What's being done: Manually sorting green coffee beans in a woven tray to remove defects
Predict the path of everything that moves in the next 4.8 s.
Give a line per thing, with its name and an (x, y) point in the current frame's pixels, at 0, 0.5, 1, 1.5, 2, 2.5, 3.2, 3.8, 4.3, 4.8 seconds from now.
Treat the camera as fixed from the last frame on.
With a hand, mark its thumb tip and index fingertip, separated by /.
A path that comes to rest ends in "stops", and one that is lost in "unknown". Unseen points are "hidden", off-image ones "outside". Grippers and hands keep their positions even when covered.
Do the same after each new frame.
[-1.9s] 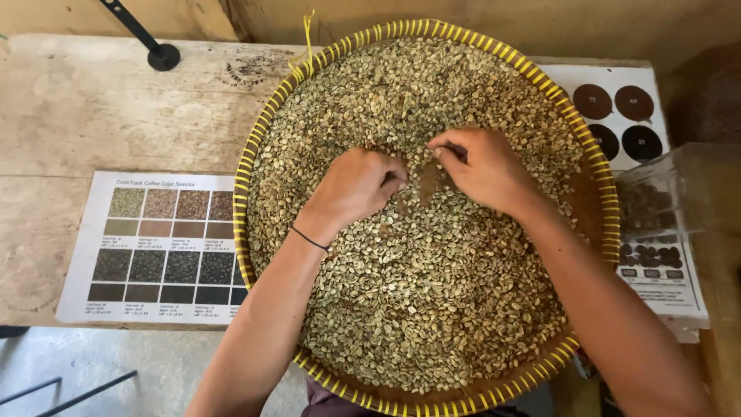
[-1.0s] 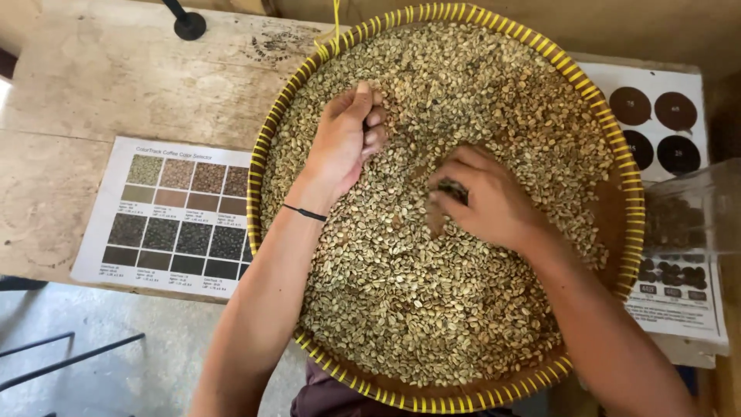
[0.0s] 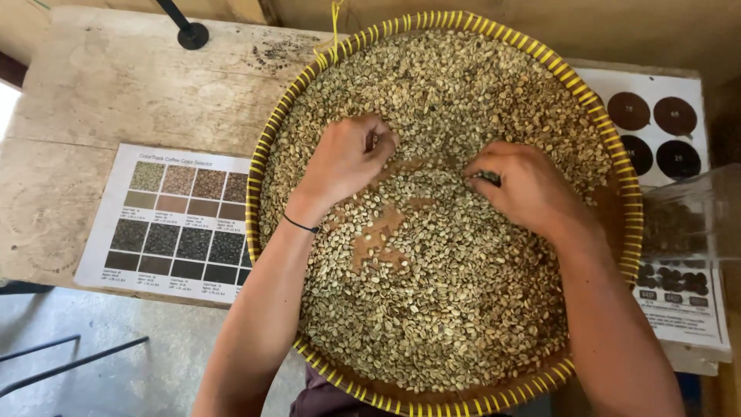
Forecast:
left hand: (391, 142)/(394, 152) (383, 148)/(382, 148) (405, 170)/(392, 168) (415, 168)/(406, 172) (407, 186)/(401, 184) (408, 176)/(397, 178) (427, 150)/(427, 207) (402, 140)/(413, 171) (393, 147)/(409, 152) (399, 143)/(412, 152)
right hand: (474, 184)/(466, 175) (462, 184)/(456, 177) (458, 174)/(448, 167) (434, 212)/(421, 206) (453, 182)/(446, 182) (388, 240)/(382, 233) (424, 198)/(420, 194) (443, 208)/(434, 209) (403, 232)/(392, 229) (399, 226)/(400, 218)

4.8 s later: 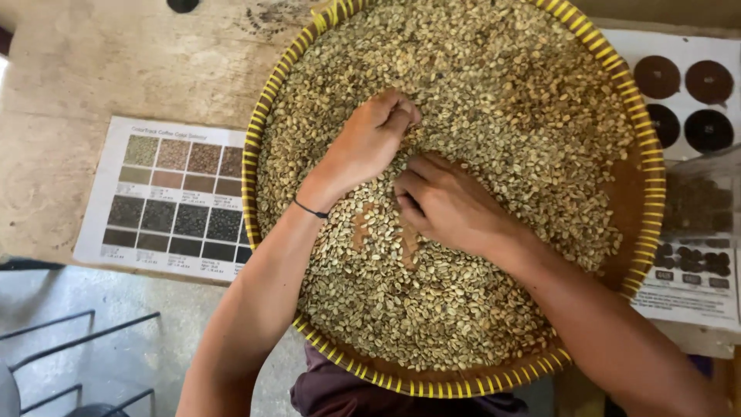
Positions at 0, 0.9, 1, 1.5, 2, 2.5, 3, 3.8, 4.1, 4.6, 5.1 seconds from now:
left hand: (401, 112)/(415, 122) (433, 179)/(438, 172) (431, 174)/(435, 170) (426, 182)/(431, 174) (421, 177)/(425, 176) (422, 138)/(433, 143) (423, 130)/(439, 136) (392, 89)/(390, 126) (418, 119)/(413, 145) (447, 114)/(447, 170) (376, 72)/(394, 110)
right hand: (401, 202)/(402, 194) (460, 175)/(455, 173) (457, 180)/(455, 174) (464, 185)/(462, 174) (463, 180)/(459, 178) (469, 167)/(465, 167) (462, 181)/(458, 177) (459, 162)/(454, 163) (446, 194)/(439, 189) (434, 176)/(435, 187) (412, 169)/(407, 119)

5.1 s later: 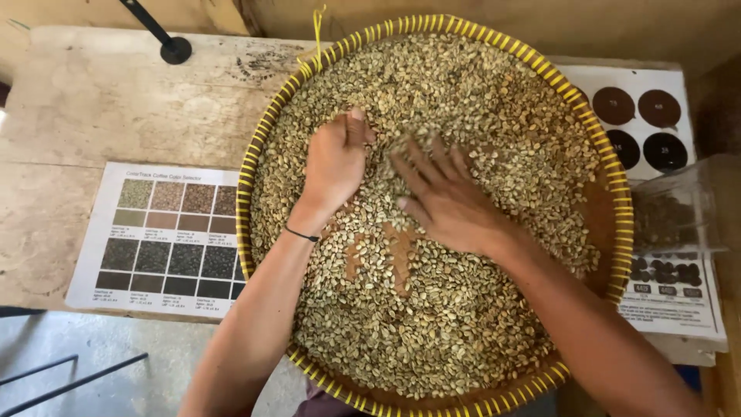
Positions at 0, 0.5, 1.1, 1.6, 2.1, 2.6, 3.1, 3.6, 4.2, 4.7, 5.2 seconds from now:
left hand: (360, 117)/(378, 148) (359, 127)/(378, 127) (364, 123)/(382, 128) (376, 124)/(382, 150) (362, 107)/(368, 154) (386, 145)/(385, 170) (387, 186)/(386, 177) (378, 181)/(381, 172) (374, 183)/(375, 177) (384, 183)/(379, 181) (387, 182)/(384, 183)
right hand: (398, 201)/(391, 155) (437, 129)/(424, 121) (423, 131)/(425, 125) (410, 124)/(396, 121) (405, 165)/(400, 160) (406, 199)/(406, 192) (421, 192)/(422, 185) (426, 151)/(420, 145) (432, 173)/(424, 173) (438, 183)/(430, 181) (447, 174)/(437, 176)

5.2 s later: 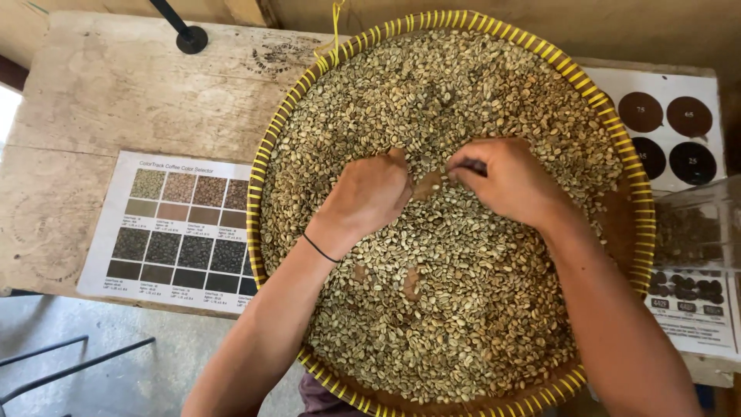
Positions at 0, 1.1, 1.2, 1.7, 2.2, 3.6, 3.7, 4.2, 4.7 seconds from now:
left hand: (402, 184)/(398, 185) (388, 126)/(399, 150) (372, 114)/(379, 139) (354, 99)/(368, 135) (403, 175)/(410, 174) (410, 196)/(415, 188) (412, 199)/(418, 190) (423, 217)/(427, 210) (424, 207)/(424, 199)
right hand: (464, 179)/(453, 180) (457, 142)/(427, 124) (451, 150)/(432, 130) (437, 243)/(412, 238) (465, 187)/(469, 187) (437, 216)/(437, 212) (438, 221)/(438, 214) (483, 171)/(475, 169) (452, 197)/(444, 194)

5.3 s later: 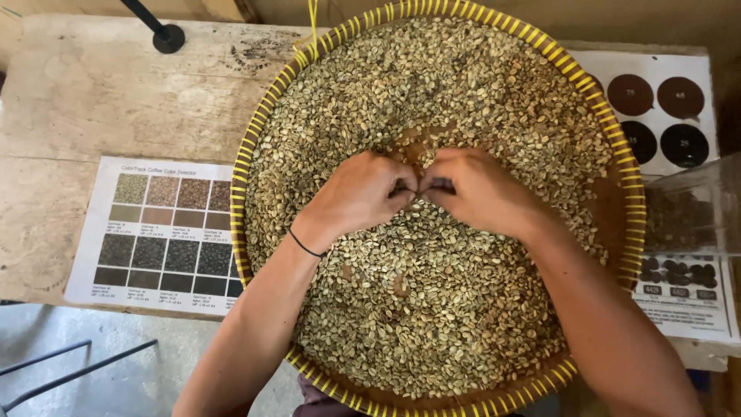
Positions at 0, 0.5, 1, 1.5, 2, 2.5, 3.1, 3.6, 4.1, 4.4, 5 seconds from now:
left hand: (409, 200)/(413, 192) (401, 205)/(398, 199) (385, 149)/(393, 166) (402, 157)/(397, 160) (386, 149)/(391, 170) (383, 216)/(394, 208) (387, 203)/(392, 193) (400, 223)/(407, 213) (410, 218)/(414, 211) (413, 176)/(416, 176) (380, 128)/(389, 140)
right hand: (436, 194)/(428, 194) (429, 205)/(424, 204) (426, 181)/(420, 174) (400, 179)/(390, 178) (413, 220)/(407, 217) (431, 202)/(412, 190) (427, 203)/(419, 199) (435, 196)/(425, 189) (447, 197)/(441, 197) (445, 201)/(435, 199) (421, 173)/(414, 164)

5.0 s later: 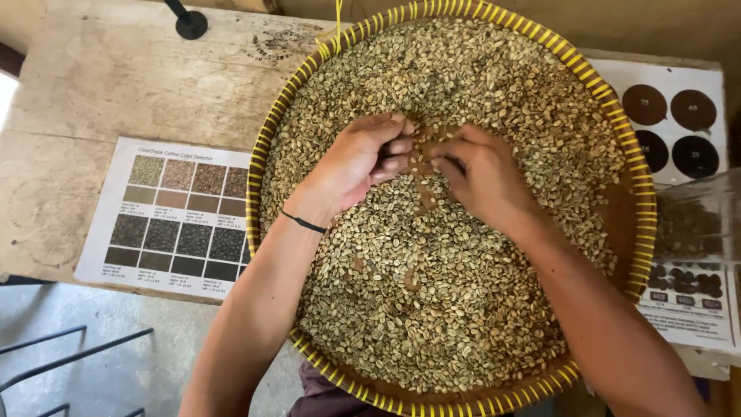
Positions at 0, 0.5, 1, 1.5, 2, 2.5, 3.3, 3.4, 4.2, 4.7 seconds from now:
left hand: (403, 120)/(412, 133) (415, 175)/(422, 175) (429, 187)/(429, 188) (436, 187)/(430, 180) (435, 191)/(434, 187) (427, 209)/(431, 202) (447, 200)/(452, 198) (446, 195)/(450, 191) (412, 142)/(427, 150) (420, 145)/(435, 156)
right hand: (439, 168)/(432, 158) (451, 162)/(445, 160) (481, 173)/(475, 174) (464, 182)/(454, 173) (466, 192)/(458, 190) (461, 161)/(454, 156) (485, 191)/(470, 192) (475, 196)/(471, 195) (458, 185)/(448, 184) (457, 199)/(450, 193)

